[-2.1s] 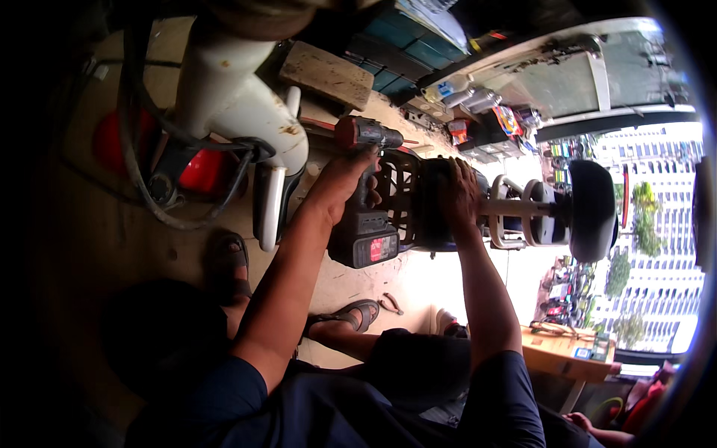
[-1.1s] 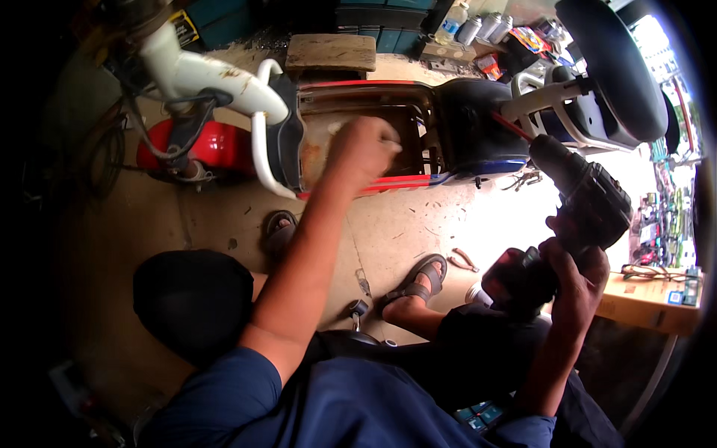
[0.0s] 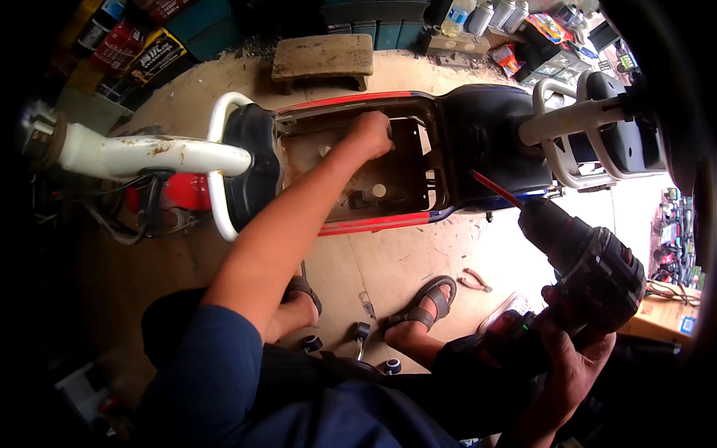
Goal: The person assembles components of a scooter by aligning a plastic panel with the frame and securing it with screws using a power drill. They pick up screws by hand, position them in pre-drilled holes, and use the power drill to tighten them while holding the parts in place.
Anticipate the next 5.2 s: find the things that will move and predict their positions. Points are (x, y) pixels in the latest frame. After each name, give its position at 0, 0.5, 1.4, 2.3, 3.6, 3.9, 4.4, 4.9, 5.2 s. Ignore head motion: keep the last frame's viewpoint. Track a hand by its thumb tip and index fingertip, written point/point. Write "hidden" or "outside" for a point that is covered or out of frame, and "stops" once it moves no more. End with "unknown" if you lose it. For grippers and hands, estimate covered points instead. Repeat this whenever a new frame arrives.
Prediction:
black and red cordless drill: (585, 289) (581, 263) (567, 277) (560, 368) (603, 392) hidden hidden hidden hidden
left hand: (387, 150)/(386, 142) (369, 164)/(369, 159) (396, 134)/(394, 130) (415, 158)/(451, 121) (661, 318)/(626, 320) unknown
right hand: (554, 327)/(576, 282) (551, 301)/(575, 257) (547, 340)/(554, 305) (514, 399)/(538, 367) (590, 437)/(581, 423) unknown

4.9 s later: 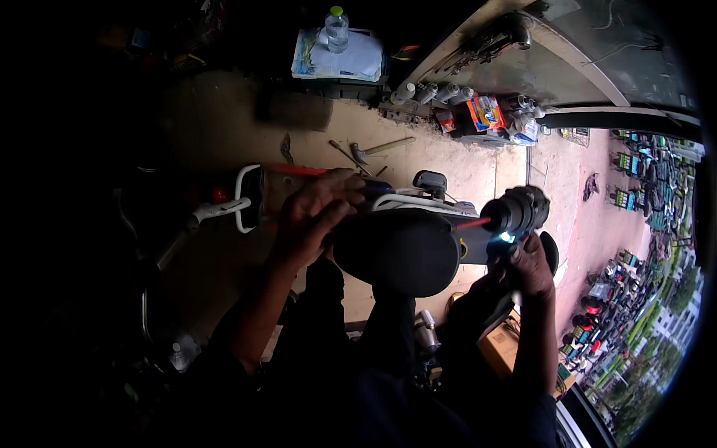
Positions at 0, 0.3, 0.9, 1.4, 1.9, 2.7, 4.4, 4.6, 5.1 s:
black and red cordless drill: (515, 222) (485, 146) (461, 153) (436, 156) (421, 153) (423, 153) (419, 157) stops
small metal screw: (413, 212) (412, 149) (411, 159) (405, 174) (399, 179) stops
left hand: (348, 207)/(355, 173) (365, 195)/(364, 180) (382, 190)/(385, 184) (385, 195)/(385, 182) (384, 184)/(383, 180) (401, 205)/(393, 207) stops
right hand: (512, 254)/(499, 242) (479, 158)/(482, 164) (454, 164)/(455, 160) (440, 169)/(439, 165) (429, 167)/(433, 167) (430, 168)/(434, 168) (428, 172)/(430, 170) stops

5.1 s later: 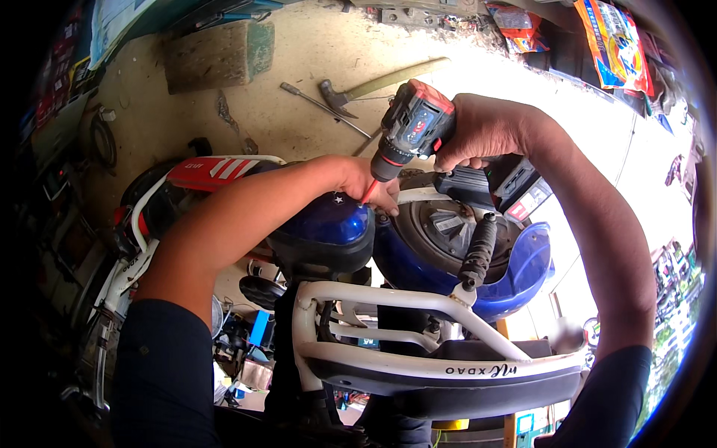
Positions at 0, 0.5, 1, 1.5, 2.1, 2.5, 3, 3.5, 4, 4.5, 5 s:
black and red cordless drill: (421, 123) (413, 123) (461, 98) (615, 175) hidden outside (428, 431) (393, 386) (367, 401) (396, 393) (393, 389)
left hand: (397, 216)/(385, 214) (396, 217)/(384, 214) (380, 167)/(379, 170) (336, 242)/(330, 194) (336, 218)/(333, 186) (328, 204)/(327, 180) (313, 225)/(314, 197) (319, 231)/(327, 199) (268, 193)/(276, 180) (255, 167)/(256, 162) (255, 150)/(252, 143)
right hand: (447, 171)/(453, 162) (441, 169)/(447, 157) (488, 148)/(475, 110) (603, 225)/(621, 149) unknown

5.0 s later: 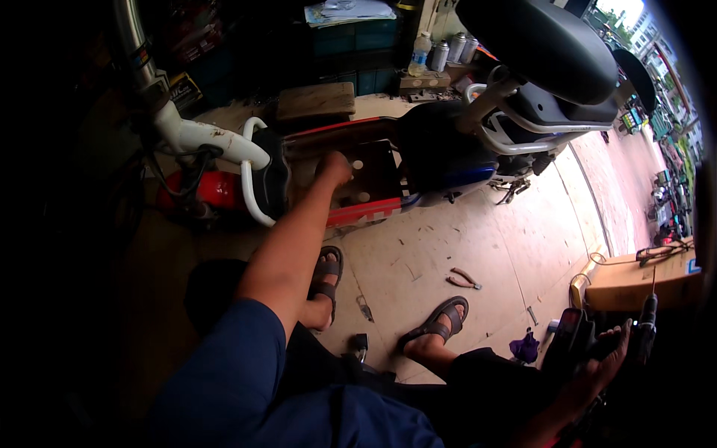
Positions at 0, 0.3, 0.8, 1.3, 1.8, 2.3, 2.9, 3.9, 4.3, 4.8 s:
black and red cordless drill: (603, 345) (600, 327) (580, 272) (571, 252) (574, 257) (569, 258) (600, 330) (528, 323) stops
left hand: (345, 173)/(341, 169) (333, 154)/(334, 152) (330, 208)/(328, 206) (311, 213)/(312, 210) (323, 217)/(324, 214) (327, 210)/(327, 206) (314, 192)/(314, 188) (267, 168)/(264, 168) (357, 153)/(354, 151) (483, 301)/(473, 306)
right hand: (628, 322)/(624, 325) (623, 313)/(620, 307) (604, 270)/(608, 277) (588, 247)/(589, 252) (583, 245)/(581, 252) (592, 244)/(587, 250) (593, 313)/(595, 312) (507, 333)/(515, 332) (533, 351)/(533, 349) (556, 348)/(557, 347)

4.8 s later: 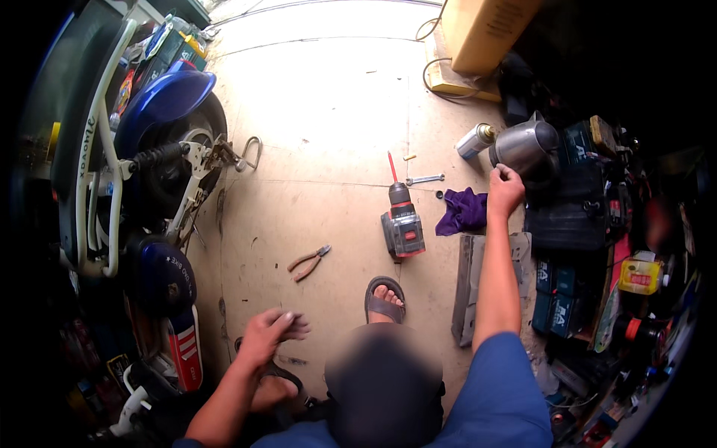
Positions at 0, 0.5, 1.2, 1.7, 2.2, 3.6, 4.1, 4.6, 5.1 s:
black and red cordless drill: (403, 227) (403, 227) (207, 337) outside (177, 439) (138, 418) (155, 377) (157, 376) (152, 371)
small metal screw: (497, 167) (315, 308) (150, 365) (124, 387) (128, 395) hidden (124, 339) stops
left hand: (288, 313)/(299, 314) (309, 309)/(320, 302) (149, 372)/(155, 363) (122, 390)/(127, 385) (121, 395)/(126, 390) (158, 423)/(166, 394) (175, 373)/(159, 353) (157, 374)/(161, 355) (150, 366)/(154, 350)
right hand: (497, 174)/(496, 170) (414, 251)/(439, 226) (226, 302)/(204, 263) (189, 440)/(168, 427) (192, 429)/(174, 415) (148, 417)/(134, 393) (162, 384)/(155, 365) (139, 303)/(124, 294) (138, 286)/(125, 279)

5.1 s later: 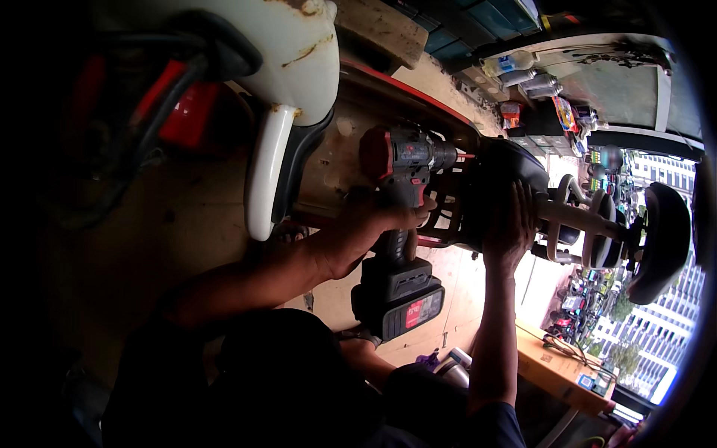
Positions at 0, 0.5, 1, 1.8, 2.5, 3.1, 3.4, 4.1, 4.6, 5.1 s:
black and red cordless drill: (399, 196) (413, 184) (413, 176) (418, 182) (399, 211) (390, 237) (392, 244) (394, 245) stops
left hand: (426, 215)/(430, 208) (436, 195)/(441, 197) (433, 192)/(437, 191) (435, 194)/(439, 199) (414, 235)/(420, 235) (408, 258)/(412, 264) (411, 265)/(418, 271) (413, 265)/(418, 269) (415, 264)/(420, 265) (417, 263)/(416, 273)

